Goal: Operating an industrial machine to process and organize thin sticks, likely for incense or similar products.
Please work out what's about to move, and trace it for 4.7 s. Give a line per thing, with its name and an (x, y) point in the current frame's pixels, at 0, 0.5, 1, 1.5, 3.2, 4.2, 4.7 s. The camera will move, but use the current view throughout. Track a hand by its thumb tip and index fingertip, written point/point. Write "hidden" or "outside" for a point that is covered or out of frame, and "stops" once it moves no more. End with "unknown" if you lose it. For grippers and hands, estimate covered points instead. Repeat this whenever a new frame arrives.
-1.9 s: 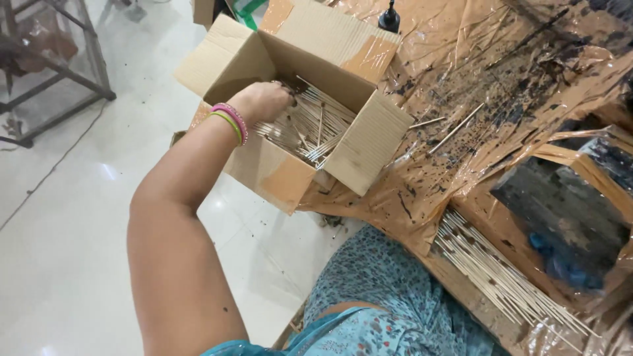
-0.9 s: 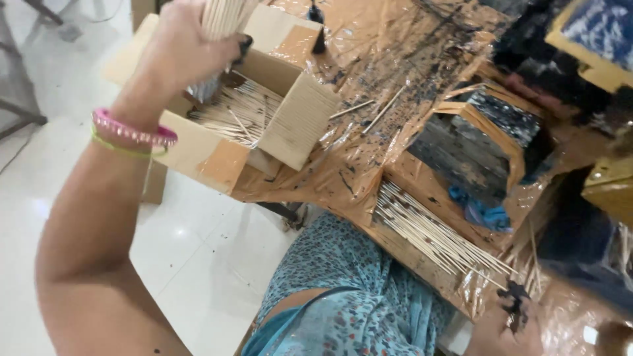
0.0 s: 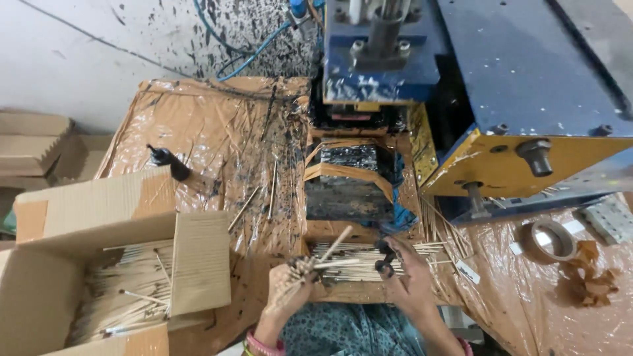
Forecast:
large bundle of wooden-handled brushes: (300, 274) (252, 187) (273, 136) (273, 136) (269, 136) (325, 249) (254, 134)
single thin wooden brush: (334, 245) (343, 199) (342, 160) (341, 159) (339, 161) hidden hidden
single thin wooden brush: hidden hidden hidden hidden hidden (364, 243) (318, 158)
left hand: (310, 271)/(312, 264) (287, 199)/(288, 192) (297, 160)/(295, 156) (298, 161)/(295, 158) (291, 162)/(292, 150) (313, 260)/(307, 261) (280, 155)/(279, 153)
right hand: (388, 268)/(387, 242) (389, 210)/(383, 202) (396, 184)/(383, 161) (390, 181)/(382, 161) (387, 172)/(394, 157) (409, 244)/(411, 224) (364, 172)/(352, 159)

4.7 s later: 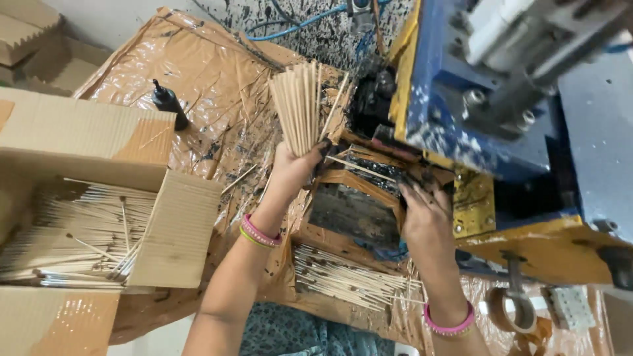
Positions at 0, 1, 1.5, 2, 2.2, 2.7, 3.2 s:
large bundle of wooden-handled brushes: (300, 117) (260, 211) (271, 231) (277, 232) (282, 228) (274, 233) (304, 278)
single thin wooden brush: (362, 169) (376, 223) (503, 268) (504, 277) (503, 275) (521, 294) (436, 345)
left hand: (319, 150)/(319, 148) (274, 226)/(273, 217) (286, 249)/(283, 237) (287, 250)/(288, 238) (290, 250)/(290, 239) (283, 250)/(280, 238) (356, 304)/(355, 293)
right hand: (408, 202)/(400, 184) (442, 266)/(436, 251) (559, 326)/(623, 331) (564, 315)/outside (559, 296)/outside (569, 340)/outside outside

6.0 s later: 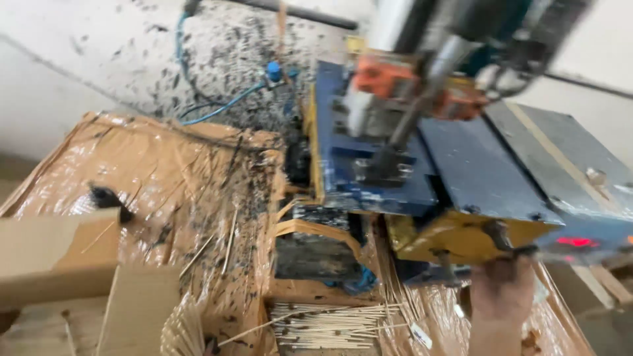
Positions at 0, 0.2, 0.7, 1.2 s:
large bundle of wooden-handled brushes: hidden (233, 290) (254, 251) (219, 236)
right hand: (528, 257)/(525, 234) (518, 258)/(508, 233) (219, 223)/(218, 197) (171, 214)/(178, 182)

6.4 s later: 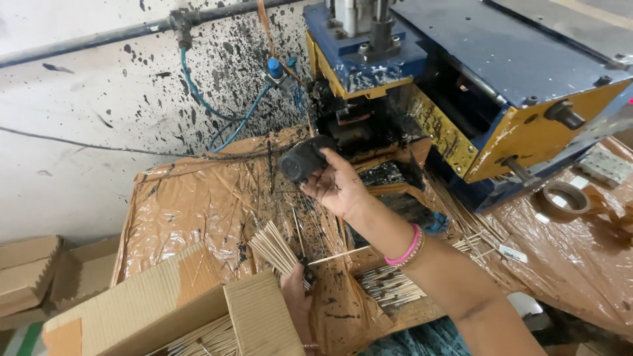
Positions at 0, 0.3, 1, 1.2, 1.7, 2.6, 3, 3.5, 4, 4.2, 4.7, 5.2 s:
large bundle of wooden-handled brushes: hidden hidden (277, 256) (239, 265) (259, 269) (268, 270) (267, 275) (292, 355) (316, 355) (327, 349) (305, 327) (297, 321)
black ink squeeze bottle: (308, 158) (306, 171) (237, 217) (234, 224) (243, 229) (245, 240) stops
small bundle of wooden-handled brushes: (465, 220) (465, 220) (465, 220) (465, 220) (465, 220) (465, 220) (465, 220) (465, 220) (465, 220) (465, 220) (477, 210) (492, 208)
right hand: (321, 150)/(313, 160) (321, 163)/(313, 172) (240, 229)/(241, 206) (232, 231)/(232, 210) (238, 237)/(237, 213) (408, 341)/(398, 322) outside outside/(457, 334) (481, 241)/(483, 227) (468, 244)/(483, 236) (464, 216)/(462, 218) (473, 220)/(473, 216)

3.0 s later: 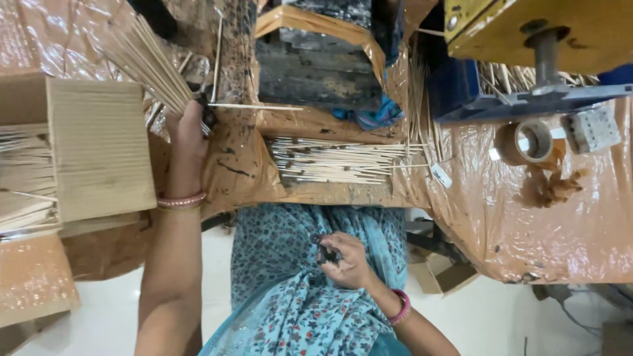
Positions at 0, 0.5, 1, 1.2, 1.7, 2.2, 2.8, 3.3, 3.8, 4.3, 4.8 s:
large bundle of wooden-handled brushes: (155, 71) (164, 171) (192, 180) (207, 177) (189, 148) (182, 140) (169, 139) (159, 133) (174, 133) (207, 208) (206, 185)
small bundle of wooden-handled brushes: (420, 124) (420, 124) (420, 124) (420, 124) (452, 92) (471, 95) (432, 88) (398, 70) (393, 74) (423, 98) (487, 189)
left hand: (197, 106)/(194, 100) (207, 191)/(203, 184) (236, 209)/(236, 206) (242, 211)/(241, 206) (227, 176)/(226, 172) (217, 171)/(214, 161) (201, 163)/(193, 157) (183, 160)/(165, 144) (167, 167)/(152, 154) (181, 212)/(184, 190) (215, 209)/(215, 195)
right hand: (320, 261)/(321, 241) (342, 235)/(348, 209) (432, 134)/(445, 121) (418, 132)/(438, 131) (435, 100)/(431, 102) (440, 107)/(443, 103) (419, 101)/(425, 95) (403, 86)/(409, 81) (400, 84)/(406, 87) (434, 107)/(437, 99) (488, 157)/(483, 160)

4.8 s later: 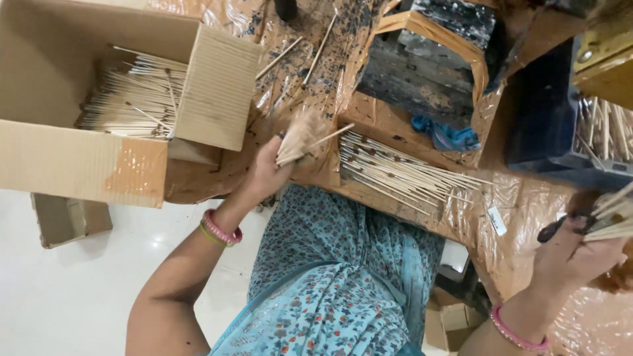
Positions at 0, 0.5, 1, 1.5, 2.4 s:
large bundle of wooden-handled brushes: (299, 140) (346, 156) (414, 167) (389, 178) (302, 128)
small bundle of wooden-handled brushes: (608, 216) (614, 273) (568, 237) (615, 257) (458, 252)
left hand: (296, 164)/(302, 151) (361, 204)/(367, 191) (379, 165)/(379, 157) (371, 169)/(380, 152) (303, 158)/(287, 142)
right hand: (584, 217)/(575, 218) (585, 261)/(628, 270) (547, 233)/(543, 226) (568, 247)/(578, 239) (438, 259)/(435, 248)

